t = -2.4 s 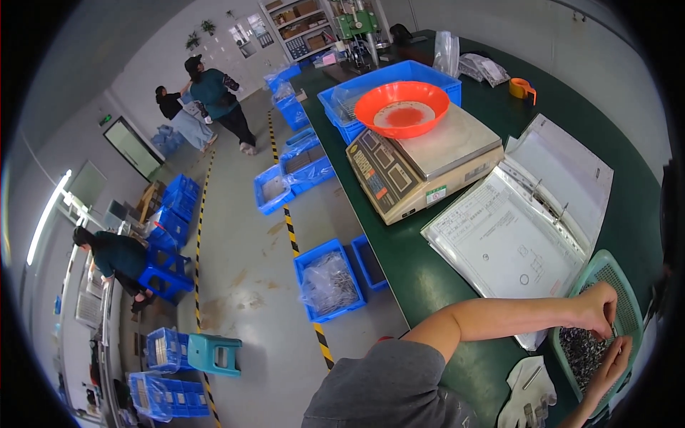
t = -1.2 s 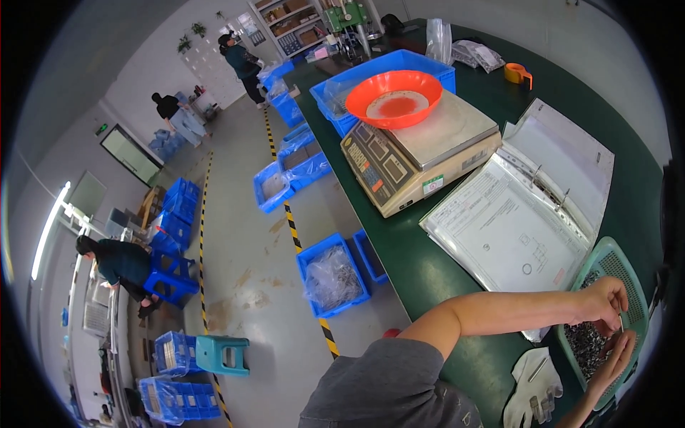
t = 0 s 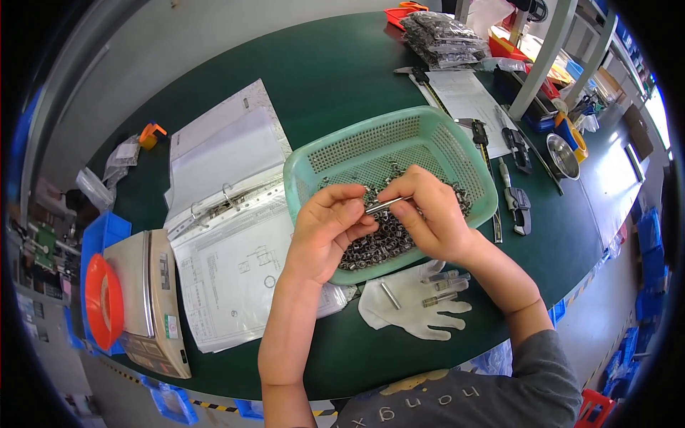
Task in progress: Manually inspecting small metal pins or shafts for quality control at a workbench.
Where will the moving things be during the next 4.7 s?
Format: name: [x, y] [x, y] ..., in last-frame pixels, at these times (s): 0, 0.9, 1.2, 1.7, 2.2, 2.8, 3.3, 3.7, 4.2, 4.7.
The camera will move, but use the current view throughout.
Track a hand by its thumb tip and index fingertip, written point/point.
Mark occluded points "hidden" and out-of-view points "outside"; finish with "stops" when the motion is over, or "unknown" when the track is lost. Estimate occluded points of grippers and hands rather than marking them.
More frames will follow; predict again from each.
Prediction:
steel gauge pin: [384, 205] [408, 174] [403, 179] [378, 200] [378, 192] [398, 176] [389, 180] [379, 194] [377, 203] [374, 196]
left hand: [353, 203]/[359, 188] [345, 220]/[349, 208] [328, 235]/[328, 232] [355, 217]/[349, 205] [360, 205]/[354, 191] [340, 219]/[340, 213] [313, 233]/[317, 231] [355, 201]/[349, 196] [358, 211]/[354, 204] [351, 204]/[338, 189]
right hand: [392, 202]/[388, 194] [422, 171]/[416, 164] [419, 177]/[413, 170] [392, 196]/[388, 189] [390, 192]/[388, 185] [406, 184]/[406, 173] [404, 184]/[401, 174] [393, 198]/[392, 188] [391, 204]/[388, 193] [385, 204]/[384, 186]

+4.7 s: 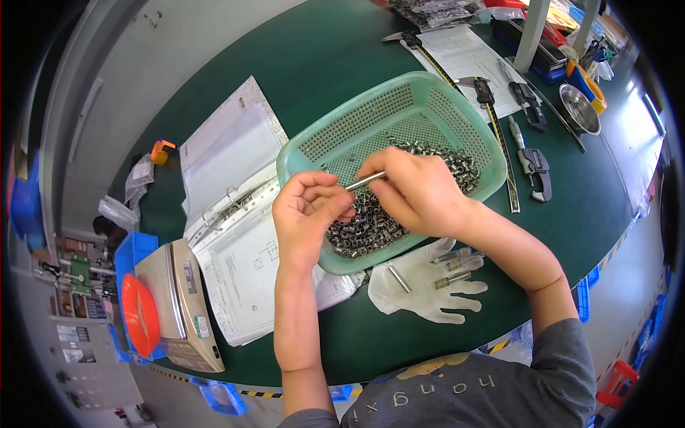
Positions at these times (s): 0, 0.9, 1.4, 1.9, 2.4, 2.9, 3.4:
steel gauge pin: [365, 181] [387, 175] [330, 170] [378, 163] [374, 161] [364, 172] [363, 180]
left hand: [343, 193]/[329, 178] [375, 184]/[371, 178] [312, 174]/[316, 179] [340, 196]/[339, 194] [339, 210]/[340, 199] [349, 188]/[352, 167] [353, 190]/[358, 172]
right hand: [377, 188]/[372, 170] [389, 180]/[375, 168] [409, 140]/[397, 123] [392, 169]/[381, 160] [390, 166]/[380, 155] [384, 175]/[374, 165] [383, 179]/[374, 172]

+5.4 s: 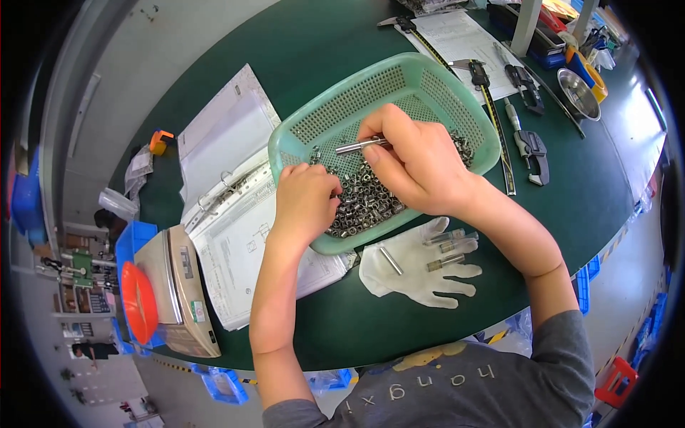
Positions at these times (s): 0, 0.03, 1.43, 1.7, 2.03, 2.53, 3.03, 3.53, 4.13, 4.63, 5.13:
steel gauge pin: [358, 146] [357, 145] [346, 168] [347, 155] [346, 166] [346, 173] [346, 180] [350, 171] [353, 159] [347, 165] [350, 174]
left hand: [333, 196]/[335, 193] [332, 197]/[333, 193] [325, 173]/[318, 163] [313, 204]/[315, 203] [318, 199]/[323, 190] [338, 183]/[338, 160] [337, 188]/[334, 156] [330, 174]/[317, 149] [331, 189]/[329, 184] [335, 175]/[326, 165] [333, 188]/[324, 176]
right hand: [372, 150]/[371, 135] [372, 150]/[371, 133] [361, 171]/[357, 154] [363, 158]/[362, 140] [361, 167]/[358, 151] [365, 182]/[361, 170] [365, 178]/[355, 168] [352, 180]/[341, 160] [365, 162]/[359, 149] [362, 168]/[356, 155] [365, 175]/[358, 161]

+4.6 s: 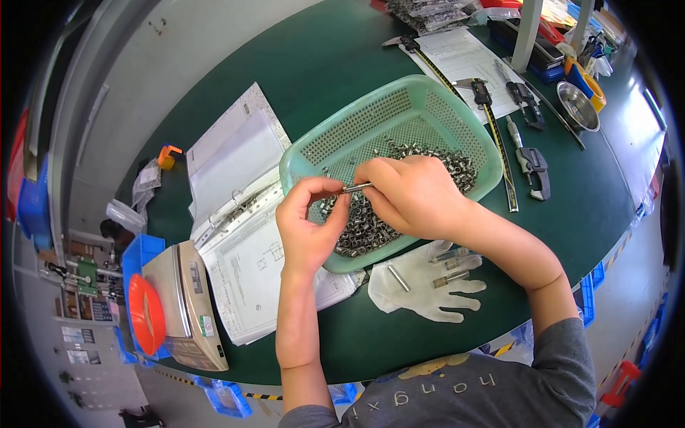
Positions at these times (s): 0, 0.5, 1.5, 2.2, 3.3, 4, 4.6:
steel gauge pin: [359, 187] [362, 196] [372, 191] [367, 195] [349, 184] [362, 190] [383, 177]
left hand: [346, 196]/[337, 186] [345, 209]/[335, 197] [326, 205]/[323, 191] [334, 197]/[336, 191] [328, 202]/[335, 191] [351, 211]/[342, 194] [369, 186]/[376, 182]
right hand: [372, 190]/[367, 177] [375, 196]/[369, 183] [369, 205]/[370, 184] [370, 203]/[370, 184] [380, 191]/[379, 162] [386, 182]/[387, 167] [393, 177]/[375, 168]

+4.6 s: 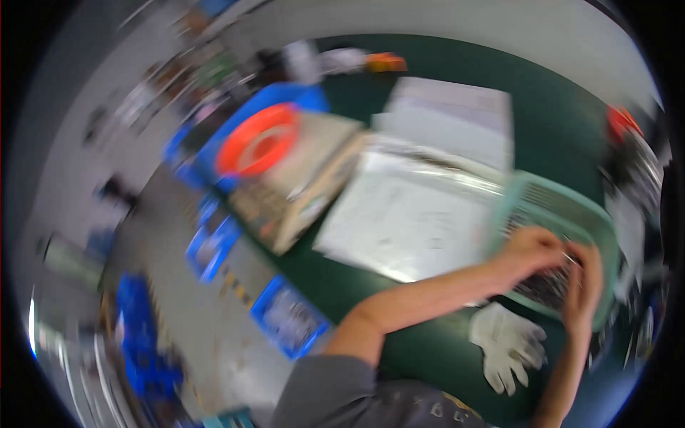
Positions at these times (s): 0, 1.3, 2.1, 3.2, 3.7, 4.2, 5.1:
steel gauge pin: [570, 259] [589, 266] [590, 259] [542, 217] [586, 251] [625, 250] [615, 250]
left hand: [563, 256]/[562, 257] [575, 264]/[571, 265] [572, 253]/[570, 254] [536, 209]/[533, 209] [583, 240]/[578, 240] [565, 301]/[575, 302] [530, 250]/[536, 249]
right hand: [573, 265]/[572, 249] [585, 264]/[586, 260] [593, 263]/[593, 256] [593, 253]/[596, 239] [585, 260]/[585, 265] [635, 251]/[624, 260] [624, 251]/[616, 266]

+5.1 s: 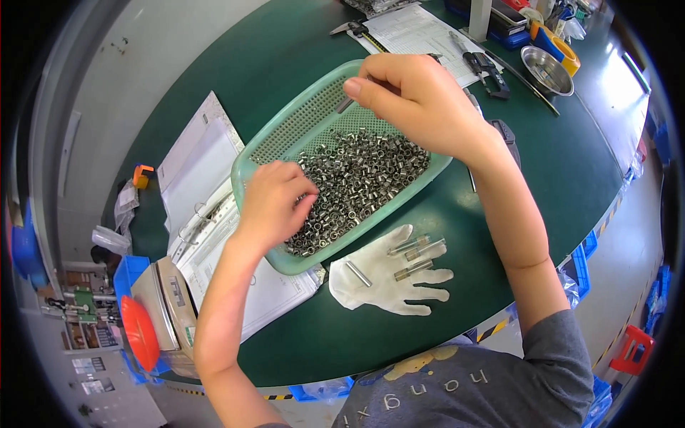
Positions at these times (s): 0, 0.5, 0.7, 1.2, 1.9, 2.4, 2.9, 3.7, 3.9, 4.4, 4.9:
steel gauge pin: [347, 104] [340, 116] [334, 126] [302, 174] [299, 187] [297, 196] [303, 153] [303, 144] [301, 155] [305, 153] [309, 152]
small metal bushing: hidden hidden hidden [288, 180] [284, 190] [301, 193] hidden hidden hidden hidden hidden
left hand: [306, 198]/[308, 193] [344, 195]/[340, 193] [333, 193]/[332, 192] [289, 185]/[284, 187] [288, 199]/[277, 187] [304, 201]/[292, 189] [323, 199]/[323, 192] [293, 158]/[288, 144] [293, 167]/[288, 155] [306, 173]/[301, 162] [313, 217]/[307, 213]
right hand: [354, 91]/[379, 103] [347, 104]/[370, 110] [341, 113]/[363, 116] [315, 163]/[330, 159] unknown

